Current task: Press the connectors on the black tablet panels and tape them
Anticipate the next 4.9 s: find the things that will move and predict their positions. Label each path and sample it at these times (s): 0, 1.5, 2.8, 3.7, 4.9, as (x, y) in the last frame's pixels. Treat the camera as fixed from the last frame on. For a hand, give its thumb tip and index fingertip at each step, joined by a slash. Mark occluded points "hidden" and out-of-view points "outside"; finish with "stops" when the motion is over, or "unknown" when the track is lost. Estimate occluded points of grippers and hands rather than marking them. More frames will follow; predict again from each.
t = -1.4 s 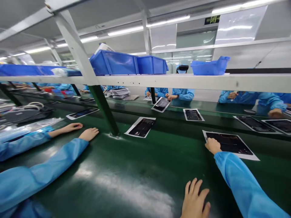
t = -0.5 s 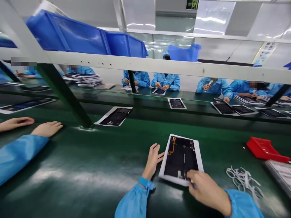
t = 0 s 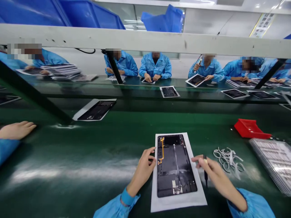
black tweezers with cream tape grip: (206, 170) (196, 144) (194, 143) (196, 143) (190, 211)
left hand: (154, 158)/(157, 148) (178, 145)/(179, 145) (178, 145)/(179, 146) (178, 144)/(180, 145) (184, 214)/(182, 215)
right hand: (198, 160)/(194, 168) (187, 143)/(187, 145) (185, 142)/(186, 144) (187, 143)/(188, 144) (188, 200)/(175, 192)

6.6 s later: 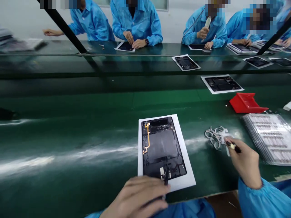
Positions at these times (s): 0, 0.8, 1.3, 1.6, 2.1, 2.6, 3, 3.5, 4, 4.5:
black tablet panel on white sheet: (162, 147) (162, 147) (162, 147) (162, 147) (162, 147) (162, 147) (167, 147) (158, 121) (142, 86) (108, 86)
black tweezers with cream tape grip: (232, 146) (175, 155) (175, 155) (175, 155) (171, 168) (175, 135) (169, 132) (180, 126) (179, 127) (181, 113)
left hand: (162, 195)/(171, 187) (163, 131)/(163, 131) (164, 131)/(163, 132) (164, 131)/(163, 132) (164, 131)/(164, 126) (146, 133)/(145, 128) (143, 161)/(144, 156) (145, 121)/(143, 118) (133, 93)/(129, 88) (174, 132)/(178, 125)
right hand: (228, 143)/(225, 139) (175, 152)/(168, 147) (175, 152)/(169, 147) (175, 152)/(169, 147) (175, 159)/(162, 155) (175, 133)/(166, 128) (174, 132)/(165, 127) (182, 127)/(175, 121) (180, 127)/(174, 122) (179, 110)/(175, 106)

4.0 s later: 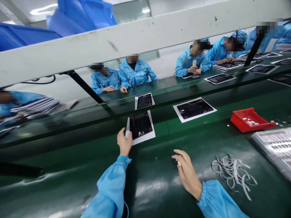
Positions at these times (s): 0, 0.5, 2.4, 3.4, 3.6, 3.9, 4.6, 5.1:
black tablet panel on white sheet: (140, 125) (101, 142) stops
black tablet panel on white sheet: (195, 109) (195, 109) (160, 210) (165, 205) stops
black tweezers with cream tape grip: (179, 163) (180, 144) outside (188, 166) (188, 166) (189, 165) (188, 163) (184, 164)
left hand: (134, 132)/(131, 128) (176, 170)/(179, 160) (142, 197)/(141, 179) (170, 170)/(172, 172) stops
right hand: (180, 163)/(172, 158) (177, 142)/(173, 137) outside (178, 168)/(179, 168) (179, 168)/(180, 168) (179, 167)/(179, 167) (179, 166)/(179, 166) (176, 168)/(175, 168)

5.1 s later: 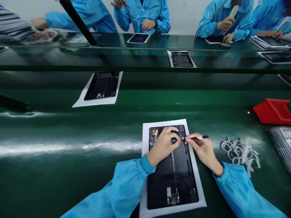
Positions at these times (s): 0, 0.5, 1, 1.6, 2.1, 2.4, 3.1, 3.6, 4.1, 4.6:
black tweezers with cream tape grip: (197, 138) (199, 138) (205, 136) (203, 142) (221, 150) outside outside outside (212, 175) (260, 165)
white adhesive backing strip: hidden hidden hidden hidden hidden outside outside outside (192, 179) (250, 167)
left hand: (178, 140)/(181, 142) (178, 141)/(180, 143) (179, 140)/(182, 136) (166, 151)/(169, 145) (173, 153)/(173, 155) outside outside outside unknown
right hand: (187, 140)/(186, 139) (191, 138)/(190, 139) (194, 135)/(195, 134) (191, 142)/(190, 141) (214, 141)/(200, 143) outside/(172, 214) outside outside (211, 175)/(204, 172) (253, 162)/(250, 156)

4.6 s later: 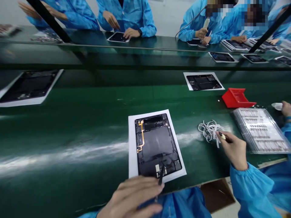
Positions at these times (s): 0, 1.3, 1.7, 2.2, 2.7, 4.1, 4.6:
black tablet panel on white sheet: (157, 146) (157, 146) (157, 146) (157, 146) (159, 145) (128, 78) (93, 75)
black tweezers with cream tape grip: (223, 136) (170, 164) (174, 170) (163, 139) (164, 135) (172, 127) (172, 128)
left hand: (154, 194)/(161, 183) (158, 129)/(156, 130) (159, 130)/(156, 125) (141, 124)/(138, 118) (138, 162)/(137, 155) (142, 101)/(139, 98) (146, 90)/(146, 88)
right hand: (218, 135)/(218, 132) (177, 157)/(165, 153) (172, 160)/(162, 152) (166, 136)/(156, 126) (165, 131)/(160, 121) (171, 125)/(165, 122) (171, 125)/(165, 123)

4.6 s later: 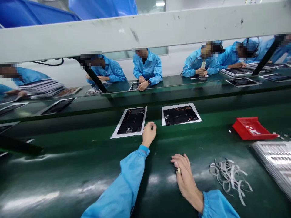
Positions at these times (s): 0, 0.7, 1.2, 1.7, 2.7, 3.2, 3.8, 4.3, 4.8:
black tablet panel on white sheet: (181, 115) (177, 118) (162, 179) (168, 198) stops
black tweezers with cream tape grip: (179, 171) (189, 158) (191, 158) (203, 165) (198, 181) (196, 180) (196, 171) (193, 167) (195, 168)
left hand: (154, 126)/(154, 124) (166, 123)/(167, 123) (159, 212)/(160, 198) (172, 204)/(176, 198) (174, 168)/(175, 170) stops
right hand: (178, 167)/(171, 163) (187, 154)/(181, 150) (187, 156)/(183, 154) (194, 158)/(192, 163) (185, 173)/(185, 173) (185, 172)/(184, 174) (183, 167)/(185, 167) stops

